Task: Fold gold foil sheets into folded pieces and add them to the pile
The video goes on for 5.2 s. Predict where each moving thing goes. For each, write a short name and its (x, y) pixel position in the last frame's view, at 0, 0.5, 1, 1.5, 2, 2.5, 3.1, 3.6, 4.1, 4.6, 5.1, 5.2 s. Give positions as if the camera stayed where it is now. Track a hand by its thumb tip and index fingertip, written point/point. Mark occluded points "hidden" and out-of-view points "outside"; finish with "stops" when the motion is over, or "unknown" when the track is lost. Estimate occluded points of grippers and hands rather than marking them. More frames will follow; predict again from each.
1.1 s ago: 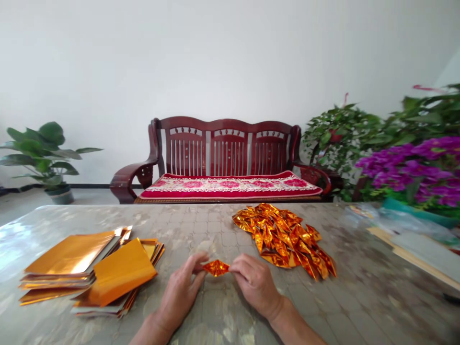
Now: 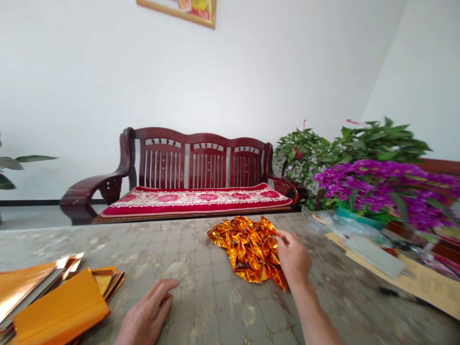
folded gold foil ingot: (270, 228) (261, 234) (237, 242) (239, 222) (235, 223) hidden hidden hidden hidden hidden hidden hidden
gold foil sheet with white back: (61, 310) (61, 310) (61, 310) (61, 310) (61, 310) (61, 310) (61, 310) (60, 302) (76, 291) (175, 303) (178, 322) (177, 320)
left hand: (170, 296)/(177, 285) (171, 297)/(179, 289) (170, 297)/(179, 297) (172, 298)/(179, 301) (172, 298)/(179, 302) (170, 297)/(179, 301) (157, 287)/(166, 283) (95, 326)/(105, 286) (102, 296)/(97, 311) (173, 338)/(185, 333) (160, 322)/(174, 288) (161, 317)/(164, 278)
right hand: (281, 238)/(276, 232) (272, 238)/(266, 236) (247, 243)/(243, 244) (249, 225)/(245, 224) (245, 224)/(240, 225) (237, 229)/(232, 230) (191, 301)/(181, 308) (190, 300)/(182, 308) (191, 299)/(182, 307) (205, 288)/(196, 266) (199, 284)/(199, 265) (199, 285)/(197, 269)

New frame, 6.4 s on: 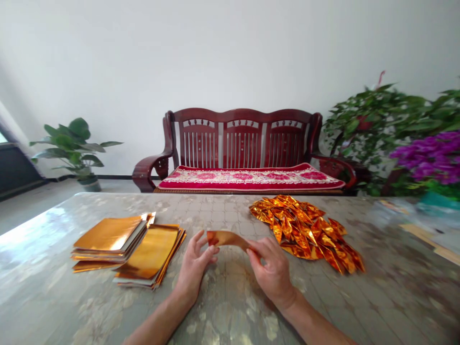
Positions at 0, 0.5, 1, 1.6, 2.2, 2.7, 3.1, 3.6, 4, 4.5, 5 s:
gold foil sheet with white back: (229, 239) (231, 250) stops
left hand: (215, 244)/(206, 231) (227, 286)/(234, 268) (220, 265)/(220, 271) (220, 266)/(221, 275) (218, 264)/(212, 272) (217, 266)/(212, 273) (217, 264)/(212, 271) (217, 264)/(213, 270) (217, 264)/(213, 271) (217, 263)/(224, 255) (226, 282)/(235, 273)
right hand: (252, 250)/(244, 245) (239, 264)/(237, 266) (247, 266)/(242, 264) (245, 263)/(249, 271) (246, 258)/(252, 268) (247, 259)/(252, 269) (248, 260)/(255, 269) (247, 259)/(255, 268) (247, 259)/(256, 269) (247, 261)/(254, 266) (242, 264)/(239, 264)

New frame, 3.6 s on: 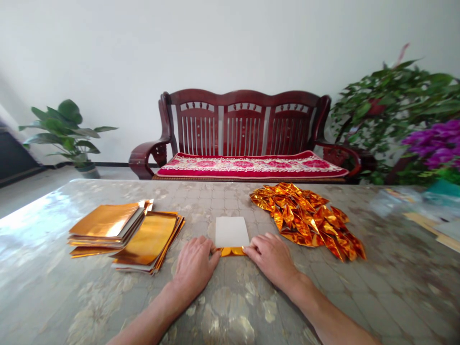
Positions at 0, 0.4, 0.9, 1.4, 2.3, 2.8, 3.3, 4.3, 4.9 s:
gold foil sheet with white back: (232, 236) (232, 235) (233, 235) (232, 236) (233, 237) (220, 245) (221, 249) (226, 241) (233, 239)
left hand: (216, 251)/(212, 256) (216, 251)/(213, 257) (216, 250)/(224, 241) (226, 268)/(234, 259) (212, 270)/(224, 256) (232, 282)/(237, 282) (232, 285)/(242, 282) (219, 253)/(223, 257) (226, 255)/(226, 262)
right hand: (247, 246)/(255, 254) (247, 245)/(256, 255) (247, 247)/(254, 252) (242, 251)/(239, 250) (259, 256)/(253, 262) (248, 243)/(250, 240) (245, 243)/(244, 238) (247, 246)/(242, 248) (242, 254)/(242, 256)

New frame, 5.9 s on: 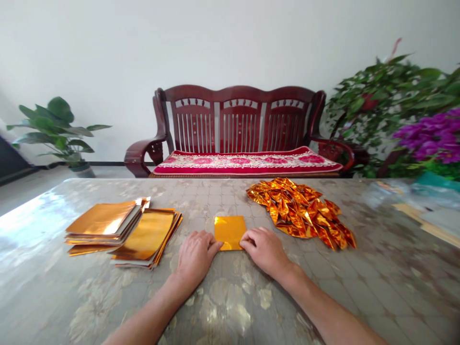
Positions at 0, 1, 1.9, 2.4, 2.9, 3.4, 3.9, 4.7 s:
gold foil sheet with white back: (231, 233) (230, 233) (230, 232) (230, 233) (225, 230) (223, 242) (226, 258) (233, 240)
left hand: (220, 242)/(213, 251) (221, 245)/(213, 249) (220, 265)/(233, 251) (215, 264)/(226, 252) (223, 251)/(224, 255) (234, 266)/(235, 270) (224, 250)/(228, 229) (221, 246)/(227, 245)
right hand: (244, 240)/(244, 245) (243, 241)/(245, 244) (246, 254)/(237, 250) (260, 250)/(252, 250) (247, 245)/(241, 248) (245, 237)/(246, 234) (239, 241)/(237, 243) (250, 236)/(239, 238)

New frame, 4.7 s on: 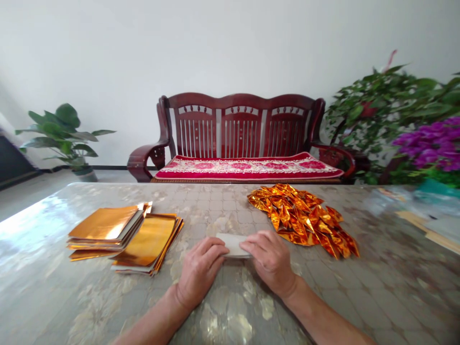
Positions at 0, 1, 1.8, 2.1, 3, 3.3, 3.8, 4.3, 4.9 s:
left hand: (222, 252)/(228, 251) (222, 252)/(221, 260) (220, 247)/(212, 255) (219, 247)/(211, 255) (220, 246)/(210, 253) (220, 247)/(211, 253) (222, 252)/(231, 250) (226, 265)/(233, 254) (216, 267)/(224, 252)
right hand: (251, 243)/(240, 244) (241, 253)/(241, 257) (242, 246)/(242, 249) (241, 245)/(243, 250) (239, 245)/(248, 250) (240, 246)/(248, 250) (241, 244)/(250, 246) (243, 244)/(242, 245) (236, 276)/(238, 247)

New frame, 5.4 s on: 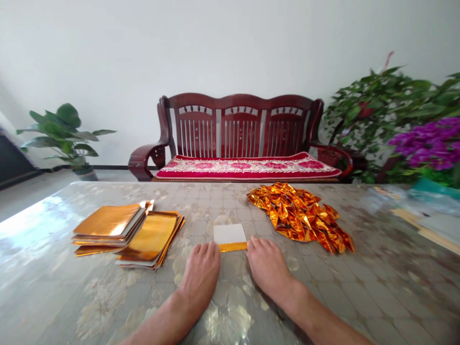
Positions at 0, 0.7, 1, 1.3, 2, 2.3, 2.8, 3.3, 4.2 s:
gold foil sheet with white back: (230, 238) (232, 237) (234, 243) (238, 242) (233, 249) (235, 256) (233, 248) stops
left hand: (214, 259)/(218, 256) (218, 246)/(222, 240) (220, 242)/(224, 243) (226, 250)/(228, 249) (225, 261)/(231, 256) (226, 259)/(230, 254) (228, 255)/(230, 256) (224, 248)/(227, 252) (220, 244)/(217, 250)
right hand: (253, 250)/(249, 247) (241, 250)/(244, 250) (230, 265)/(234, 274) (237, 251)/(234, 256) (240, 255)/(237, 258) (246, 267)/(240, 260) (242, 253)/(243, 256) (246, 242)/(247, 250) (249, 241)/(250, 246)

